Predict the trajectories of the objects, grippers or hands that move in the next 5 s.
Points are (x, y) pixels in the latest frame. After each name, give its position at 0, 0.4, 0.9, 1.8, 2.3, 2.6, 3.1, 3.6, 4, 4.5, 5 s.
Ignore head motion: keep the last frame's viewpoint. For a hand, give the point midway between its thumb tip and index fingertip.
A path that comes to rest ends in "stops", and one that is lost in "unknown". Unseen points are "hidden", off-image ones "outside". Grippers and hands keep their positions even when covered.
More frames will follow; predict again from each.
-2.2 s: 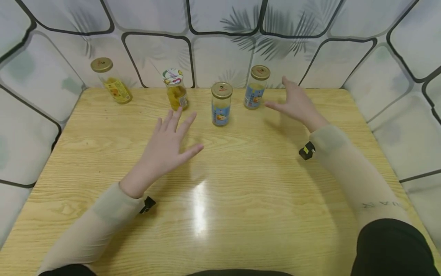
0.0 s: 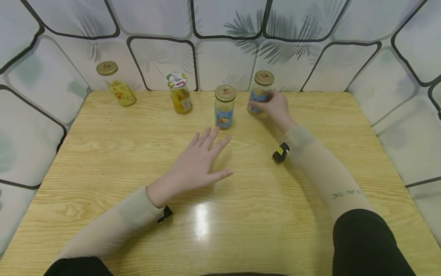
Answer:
glass jar with blue label: (259, 94) (262, 98) (261, 104) (253, 121) (246, 132) (244, 137) (242, 144) (241, 152) (240, 151) (241, 151) (245, 152)
gold metal jar lid: (264, 77) (266, 82) (263, 89) (252, 107) (245, 122) (245, 125) (245, 133) (244, 142) (244, 140) (244, 140) (248, 142)
left hand: (232, 154) (236, 155) (240, 155) (247, 135) (250, 125) (251, 126) (252, 135) (253, 145) (246, 147) stops
right hand: (256, 99) (258, 103) (258, 110) (249, 126) (241, 137) (238, 142) (234, 150) (233, 155) (233, 157) stops

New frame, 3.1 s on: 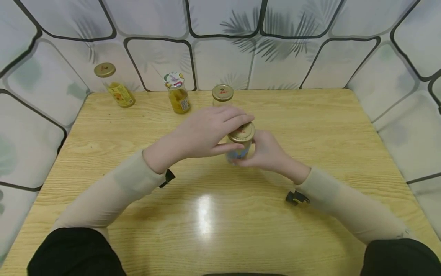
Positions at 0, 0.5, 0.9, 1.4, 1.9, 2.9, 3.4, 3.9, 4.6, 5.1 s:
glass jar with blue label: (239, 143) (238, 151) (238, 150) (238, 150) (243, 151) (238, 152) (238, 152) (238, 149) (239, 147) (240, 145)
gold metal jar lid: (242, 132) (241, 141) (239, 139) (240, 139) (243, 141) (244, 138) (246, 135) (244, 127) (209, 120) (168, 140)
left hand: (248, 134) (249, 143) (242, 146) (239, 146) (242, 145) (241, 144) (243, 139) (242, 129) (208, 118) (169, 130)

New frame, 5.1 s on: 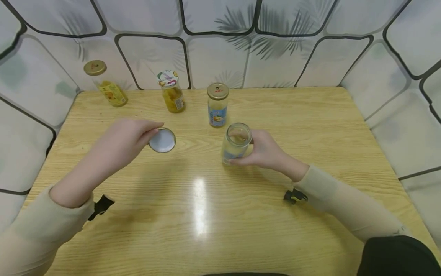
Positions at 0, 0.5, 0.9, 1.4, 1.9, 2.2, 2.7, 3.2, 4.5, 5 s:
glass jar with blue label: (236, 145) (235, 136) (235, 135) (236, 136) (234, 137) (230, 136) (225, 131) (218, 126) (171, 108) (158, 121)
gold metal jar lid: (162, 140) (152, 160) (148, 168) (143, 176) (148, 178) (150, 179) (152, 176) (152, 172) stops
left hand: (163, 130) (155, 150) (152, 159) (146, 168) (148, 170) (149, 171) (149, 169) stops
right hand: (229, 150) (228, 143) (229, 141) (229, 142) (228, 143) (224, 142) (218, 137) (212, 132) (168, 117) (157, 131)

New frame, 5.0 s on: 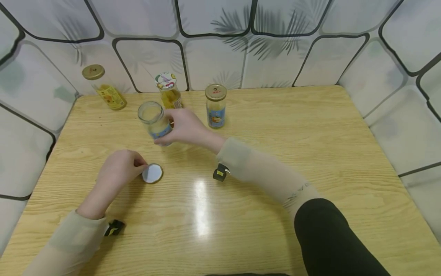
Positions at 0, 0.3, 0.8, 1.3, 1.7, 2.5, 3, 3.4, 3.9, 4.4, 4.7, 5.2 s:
glass jar with blue label: (156, 123) (155, 128) (151, 137) (148, 135) stops
right hand: (155, 133) (154, 137) (153, 145) (150, 142) (148, 141) (148, 141) (149, 141) (151, 136) (157, 116) (170, 99) (182, 82) (207, 68)

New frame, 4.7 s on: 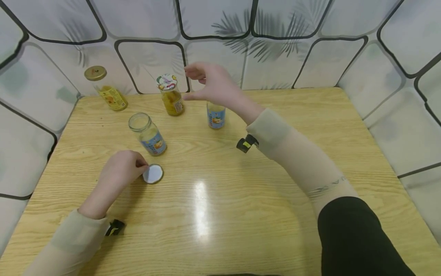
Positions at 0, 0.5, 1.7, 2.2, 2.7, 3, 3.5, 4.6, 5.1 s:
right hand: (184, 84) (207, 70) (213, 101) (210, 111) stops

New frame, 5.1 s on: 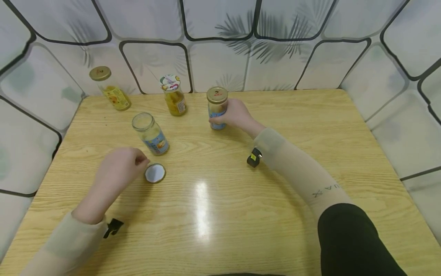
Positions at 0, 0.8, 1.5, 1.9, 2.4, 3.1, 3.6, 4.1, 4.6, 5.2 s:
glass jar with blue label: (218, 110) (218, 99) (215, 108) (213, 121) (214, 133) (219, 145) (222, 156) (222, 159) (220, 160) (220, 154)
gold metal jar lid: (217, 95) (218, 81) (214, 91) (211, 105) (212, 120) (219, 134) (220, 144) (219, 149) (217, 150) (216, 143)
left hand: (148, 163) (147, 144) (170, 132) (187, 123) (203, 130) (217, 141) (223, 147) (224, 151) (221, 154) (219, 149)
right hand: (214, 115) (212, 105) (208, 114) (206, 125) (207, 137) (211, 149) (213, 158) stops

